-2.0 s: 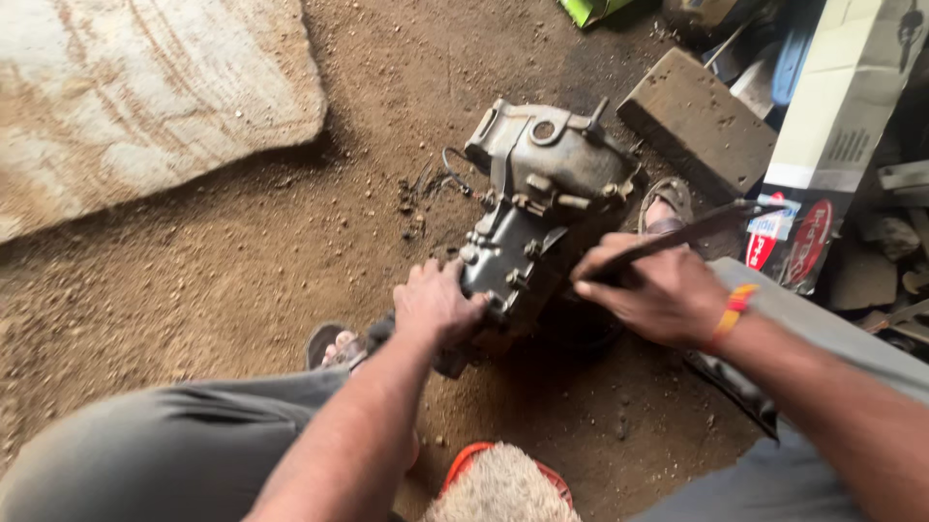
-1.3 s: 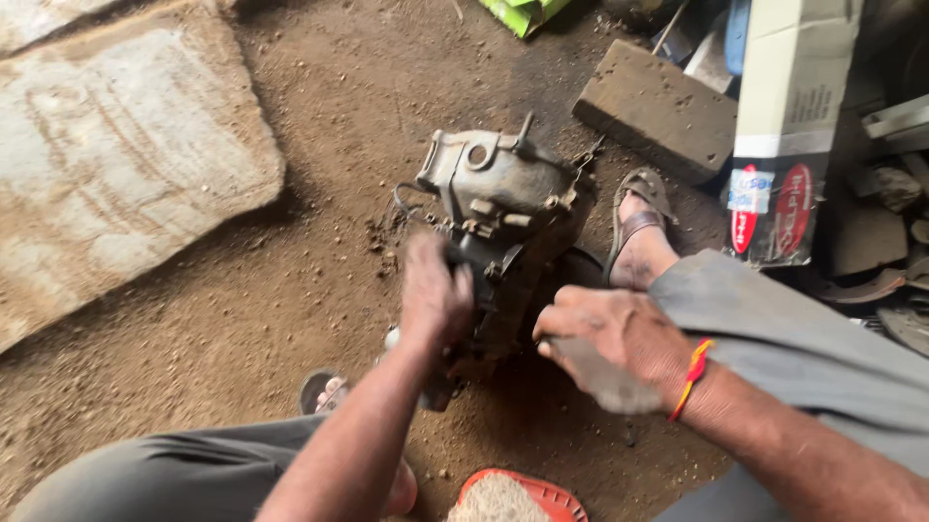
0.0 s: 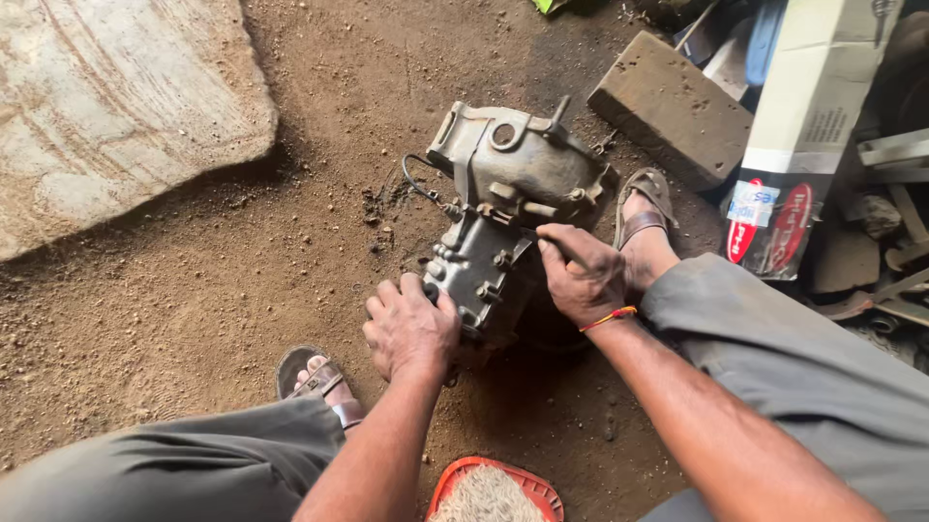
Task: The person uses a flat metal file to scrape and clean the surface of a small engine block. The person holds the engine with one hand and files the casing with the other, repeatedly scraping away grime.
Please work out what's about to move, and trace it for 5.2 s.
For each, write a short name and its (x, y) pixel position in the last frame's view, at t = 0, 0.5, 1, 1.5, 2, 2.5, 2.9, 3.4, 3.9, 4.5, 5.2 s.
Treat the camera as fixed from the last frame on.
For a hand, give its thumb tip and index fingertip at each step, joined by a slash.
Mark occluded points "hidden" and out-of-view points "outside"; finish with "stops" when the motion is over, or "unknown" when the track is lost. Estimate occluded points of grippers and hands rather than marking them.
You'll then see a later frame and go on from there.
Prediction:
flat metal file (hacksaw-like blade): (572, 257) (580, 303) (593, 273) (615, 264) (598, 255) (594, 255) (604, 256) (620, 245) (613, 250) (595, 278) (583, 276)
right hand: (545, 240)/(545, 227) (527, 252)/(526, 240) (538, 247)/(535, 239) (536, 242)/(533, 234) (542, 237)/(539, 231) (539, 243)/(538, 235) (533, 246)/(530, 238) (535, 240)/(535, 232) (538, 243)/(540, 240) (525, 258)/(526, 251) (523, 248)/(523, 241)

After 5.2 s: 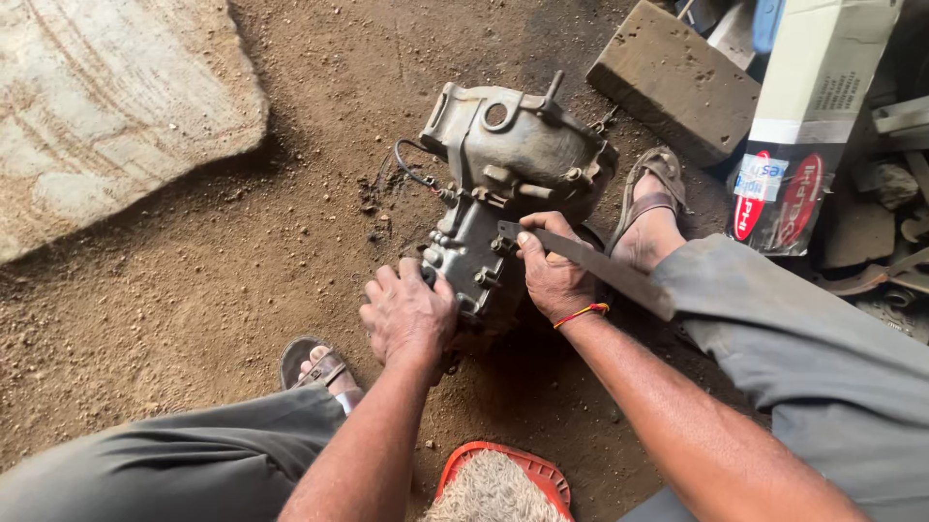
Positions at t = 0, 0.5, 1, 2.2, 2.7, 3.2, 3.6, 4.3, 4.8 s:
flat metal file (hacksaw-like blade): (588, 261) (556, 268) (590, 251) (548, 284) (568, 239) (595, 240) (509, 306) (586, 229) (601, 233)
right hand: (525, 233)/(525, 226) (521, 239)/(521, 230) (526, 228)/(523, 219) (517, 235)/(515, 225) (525, 232)/(520, 224) (526, 224)/(523, 216) (506, 239)/(502, 230) (521, 228)/(516, 220) (522, 223)/(518, 216)

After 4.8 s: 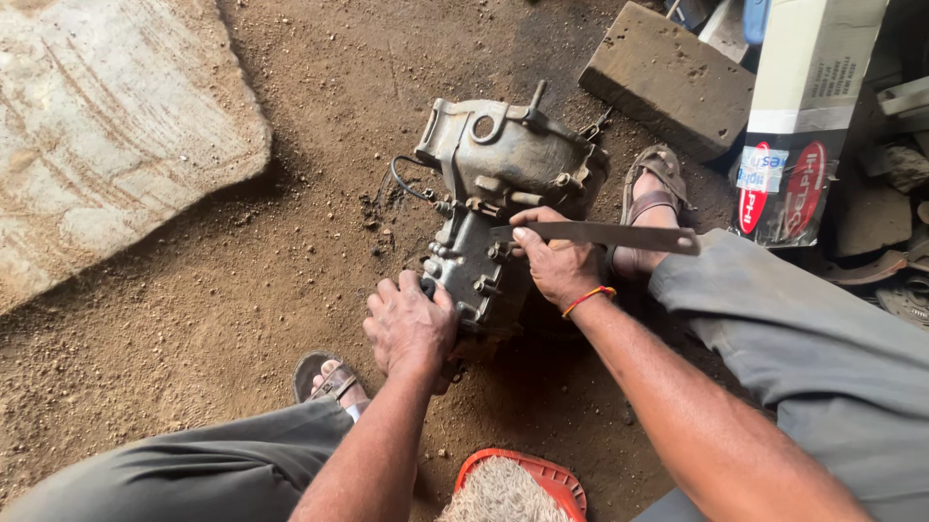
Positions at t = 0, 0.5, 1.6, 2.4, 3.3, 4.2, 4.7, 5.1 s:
flat metal file (hacksaw-like blade): (595, 233) (576, 244) (548, 227) (602, 232) (596, 225) (538, 309) (520, 338) (543, 379)
right hand: (516, 229)/(512, 222) (510, 232)/(508, 222) (508, 224)/(503, 217) (517, 225)/(512, 219) (511, 229)/(505, 221) (509, 254)/(516, 254) (491, 303)/(493, 304) (503, 292)/(498, 272)

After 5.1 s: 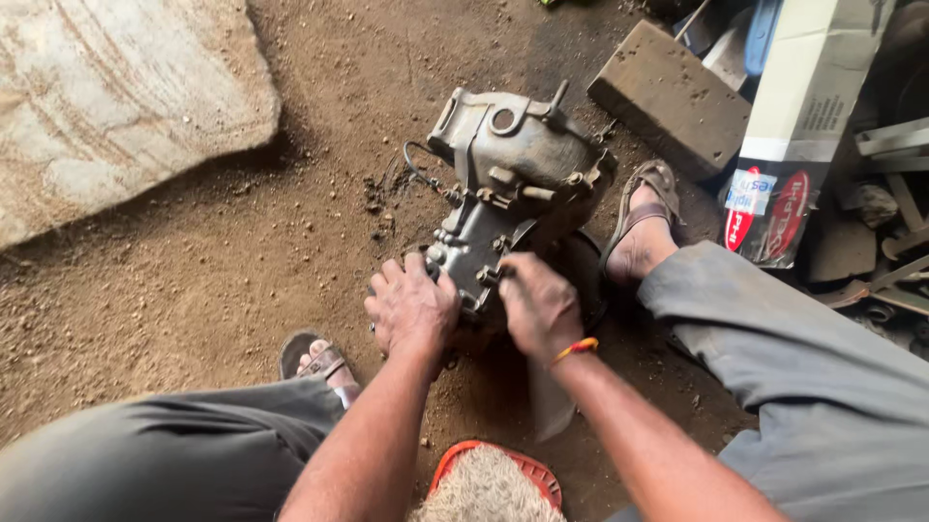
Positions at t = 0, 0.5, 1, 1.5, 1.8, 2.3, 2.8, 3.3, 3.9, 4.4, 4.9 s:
flat metal file (hacksaw-like blade): (541, 370) (502, 345) (518, 340) (519, 346) (530, 335) (512, 337) (519, 374) (512, 342) (574, 329) (577, 305) (585, 304)
right hand: (510, 283)/(506, 264) (515, 288)/(530, 263) (518, 255)/(514, 227) (516, 267)/(517, 235) (524, 259)/(521, 228) (514, 257)/(515, 228) (510, 303)/(508, 265) (511, 264)/(508, 227) (526, 257)/(513, 227) (537, 243)/(520, 223) (530, 252)/(521, 228)

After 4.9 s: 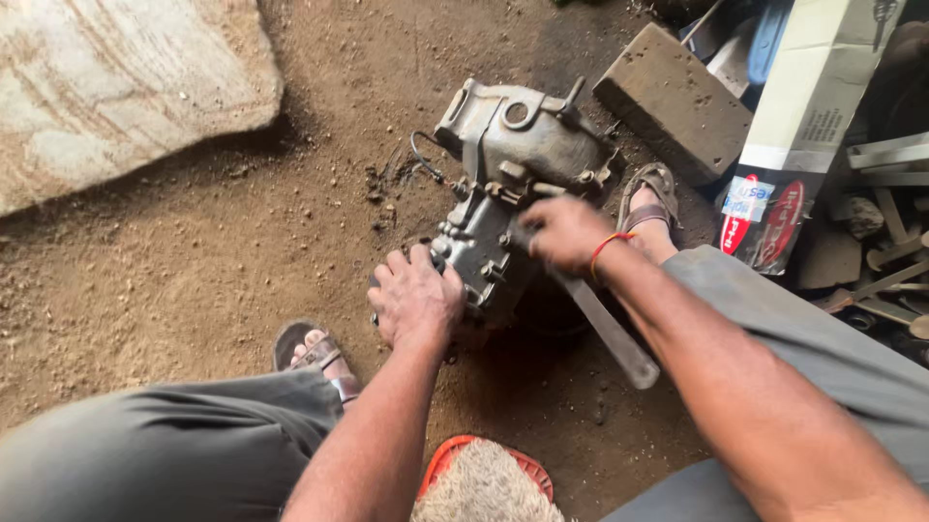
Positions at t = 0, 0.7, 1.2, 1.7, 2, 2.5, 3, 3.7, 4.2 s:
flat metal file (hacksaw-like blade): (588, 302) (531, 334) (566, 380) (571, 371) (575, 380) (565, 354) (557, 358) (529, 348) (533, 335)
right hand: (536, 248)/(526, 223) (531, 261)/(538, 223) (523, 285)/(514, 247) (529, 267)/(522, 235) (532, 275)/(524, 243) (543, 257)/(543, 230) (529, 260)/(530, 247) (528, 252)/(521, 256) (524, 245)/(522, 264)

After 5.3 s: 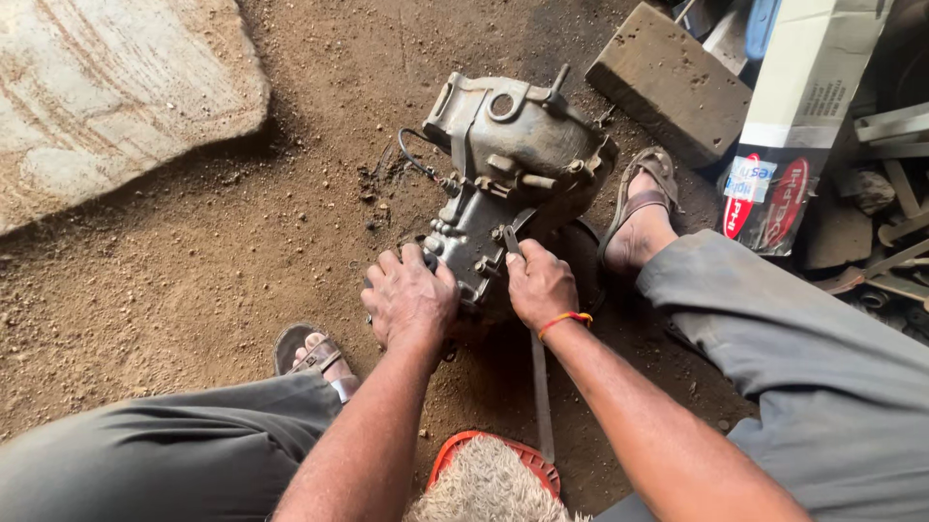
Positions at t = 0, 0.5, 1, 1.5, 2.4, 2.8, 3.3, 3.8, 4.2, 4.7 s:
flat metal file (hacksaw-like blade): (536, 345) (520, 347) (500, 344) (495, 345) (493, 345) (496, 347) (522, 241) (520, 253) (510, 250) (510, 257)
right hand: (511, 251)/(517, 259) (504, 260)/(518, 274) (504, 254)/(506, 275) (498, 255)/(494, 270) (501, 256)/(498, 273) (507, 261)/(498, 271) (520, 246)/(526, 236) (527, 256)/(528, 237) (517, 257)/(508, 240) (515, 262)/(511, 252)

